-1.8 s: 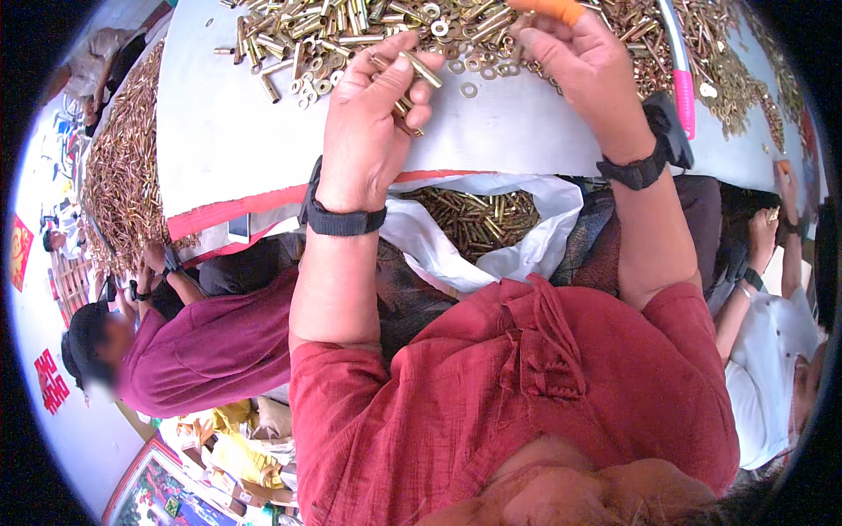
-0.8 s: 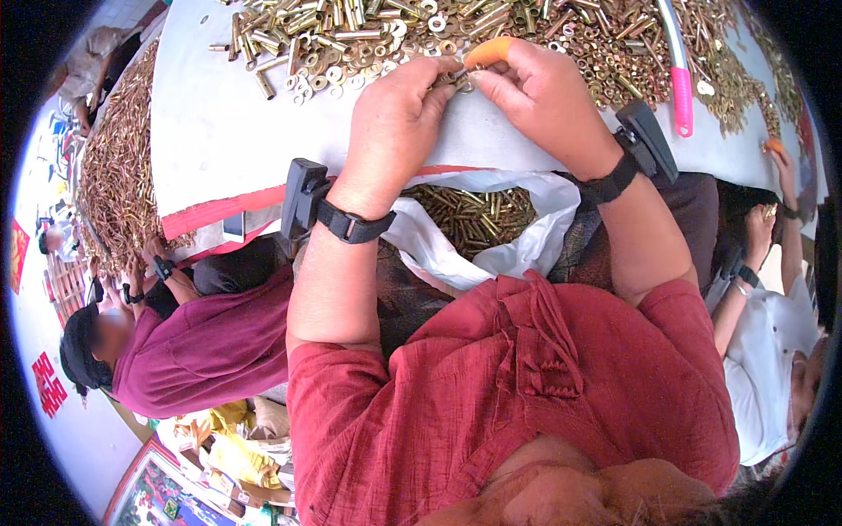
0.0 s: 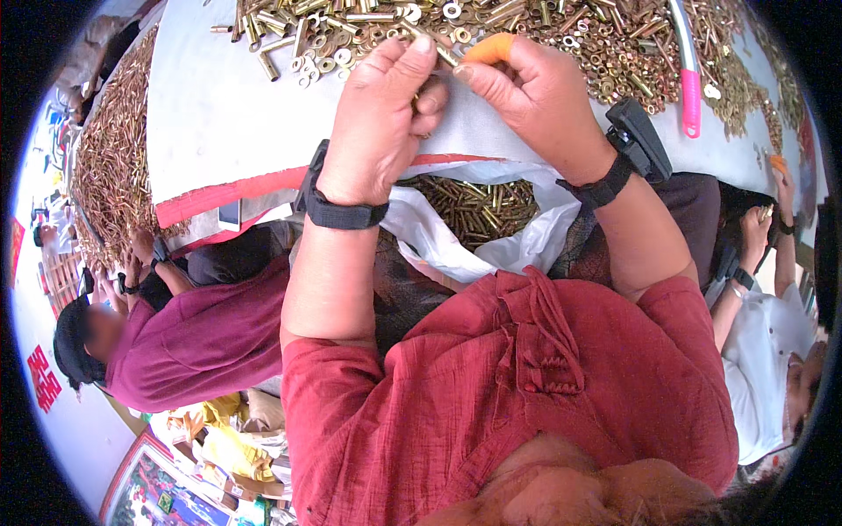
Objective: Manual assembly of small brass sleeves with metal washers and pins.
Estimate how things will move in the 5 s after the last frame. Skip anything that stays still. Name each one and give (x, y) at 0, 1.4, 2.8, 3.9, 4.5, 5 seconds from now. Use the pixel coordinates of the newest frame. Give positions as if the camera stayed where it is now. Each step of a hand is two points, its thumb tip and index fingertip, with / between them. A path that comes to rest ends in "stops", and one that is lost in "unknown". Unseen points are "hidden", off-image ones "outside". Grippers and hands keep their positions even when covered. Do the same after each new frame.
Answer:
bunch of brass sleeves: (418, 89) (429, 83) (434, 79) (440, 79) (441, 82) (435, 68)
brass anchor bolt assembly: (434, 47) (461, 77) (466, 76) (467, 79) (470, 79) (463, 63)
left hand: (422, 37)/(444, 47) (461, 89)/(455, 79) (455, 91)/(448, 83) (461, 91)/(453, 84) (463, 90)/(449, 84) (455, 76)/(452, 74)
right hand: (458, 78)/(468, 67) (478, 78)/(471, 58) (488, 78)/(481, 61) (481, 69)/(483, 63) (482, 68)/(490, 70) (511, 40)/(487, 54)

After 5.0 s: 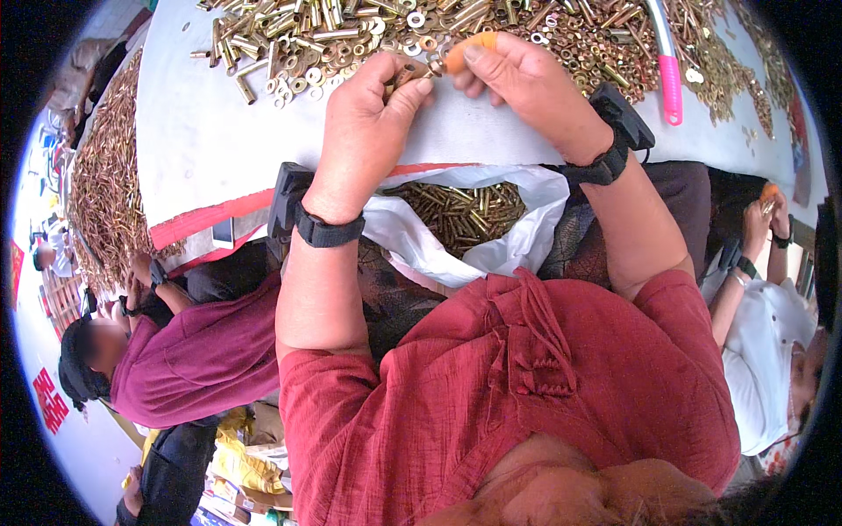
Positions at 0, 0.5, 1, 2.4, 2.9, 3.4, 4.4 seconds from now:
bunch of brass sleeves: (403, 79) (446, 154) hidden (405, 53) hidden hidden (394, 67)
brass anchor bolt assembly: (429, 71) (472, 184) hidden hidden hidden hidden hidden
left hand: (423, 85)/(420, 83) (461, 167)/(467, 161) (346, 401)/(344, 390) (408, 33)/(412, 46) (463, 49)/(462, 39) (451, 32)/(445, 32) (406, 41)/(410, 25)
right hand: (473, 44)/(453, 60) (490, 38)/(476, 32) (509, 22)/(501, 16) (488, 43)/(489, 21) (499, 34)/(491, 10) (457, 47)/(454, 20) (504, 19)/(512, 8)

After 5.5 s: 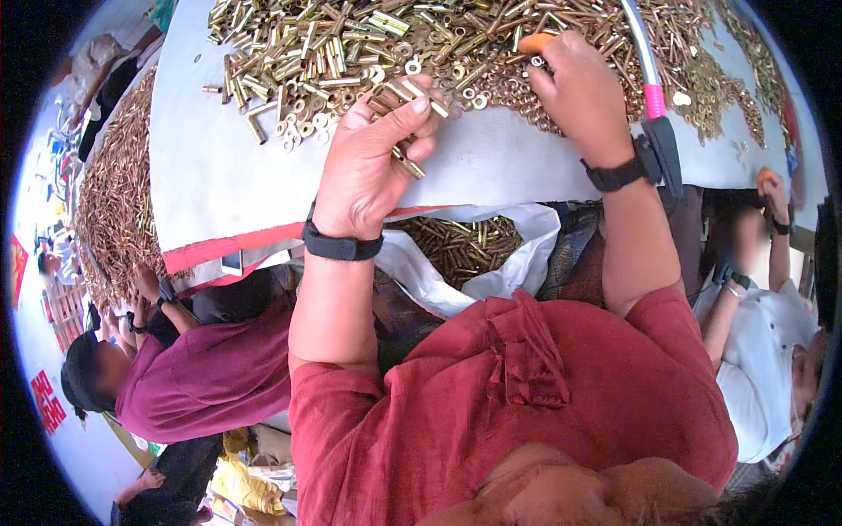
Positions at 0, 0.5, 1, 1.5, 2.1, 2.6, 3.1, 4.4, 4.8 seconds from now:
bunch of brass sleeves: (401, 116) (395, 109) (369, 102) (369, 110) (353, 98) (376, 95) (360, 101) (382, 117) (390, 118)
single brass sleeve: hidden hidden (429, 113) (398, 159) (407, 116) (403, 98) hidden hidden hidden
left hand: (420, 105)/(427, 80) (427, 115)/(419, 93) (411, 112)/(412, 100) (378, 88)/(375, 65) (348, 85)/(356, 65) (387, 91)/(390, 68) (372, 94)/(373, 81) (415, 119)/(412, 110) (425, 122)/(417, 112)
right hand: (526, 65)/(526, 40) (492, 78)/(487, 62) (451, 122)/(438, 91) (414, 117)/(418, 88) (421, 141)/(439, 129) (431, 110)/(428, 80) (468, 122)/(465, 96) (491, 81)/(476, 50) (466, 124)/(475, 104)

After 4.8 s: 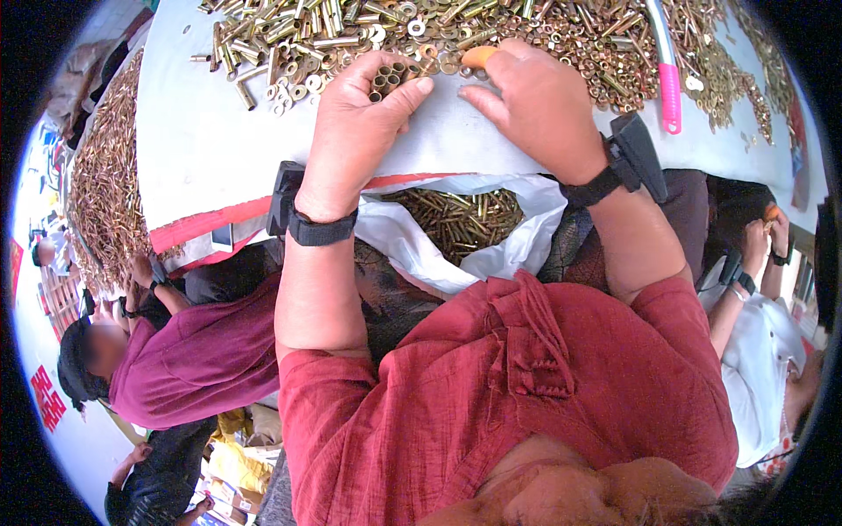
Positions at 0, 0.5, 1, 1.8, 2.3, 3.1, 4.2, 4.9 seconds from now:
bunch of brass sleeves: (389, 80) (407, 92) (414, 95) (425, 111) (417, 102) (415, 104) (423, 108) (425, 104)
brass anchor bolt assembly: (425, 68) (440, 85) (440, 91) (452, 103) (450, 94) stops
left hand: (429, 84)/(419, 74) (433, 102)/(425, 83) (434, 108)/(424, 90) (443, 122)/(433, 104) (443, 112)/(434, 94) (434, 116)/(429, 98) (441, 121)/(434, 104) (446, 118)/(438, 97)
right hand: (472, 90)/(483, 70) (457, 83)/(447, 65) (455, 98)/(462, 83) (462, 115)/(469, 92) (450, 105)/(462, 85) (463, 108)/(464, 86) (466, 115)/(466, 92) (459, 95)/(468, 83)

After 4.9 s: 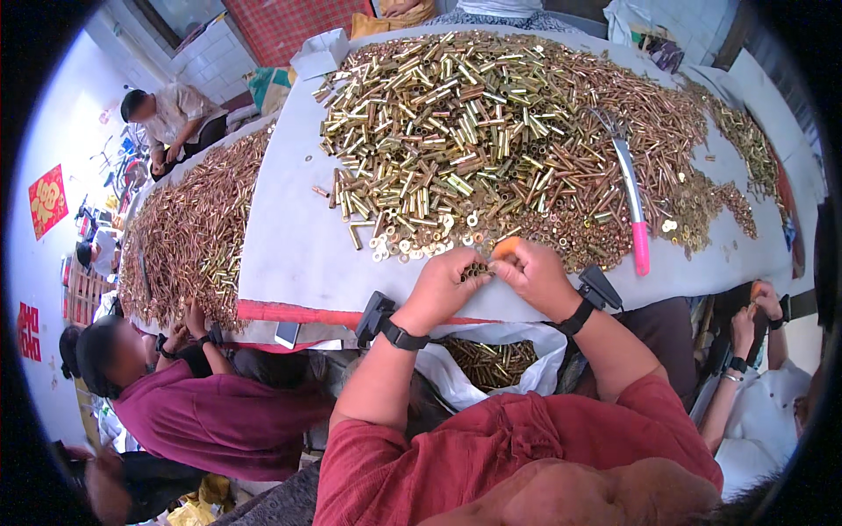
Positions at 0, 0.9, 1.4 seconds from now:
brass anchor bolt assembly: (489, 267) (485, 256) (482, 252)
left hand: (485, 281)/(481, 267) (483, 267)/(476, 256) (480, 260)/(474, 250)

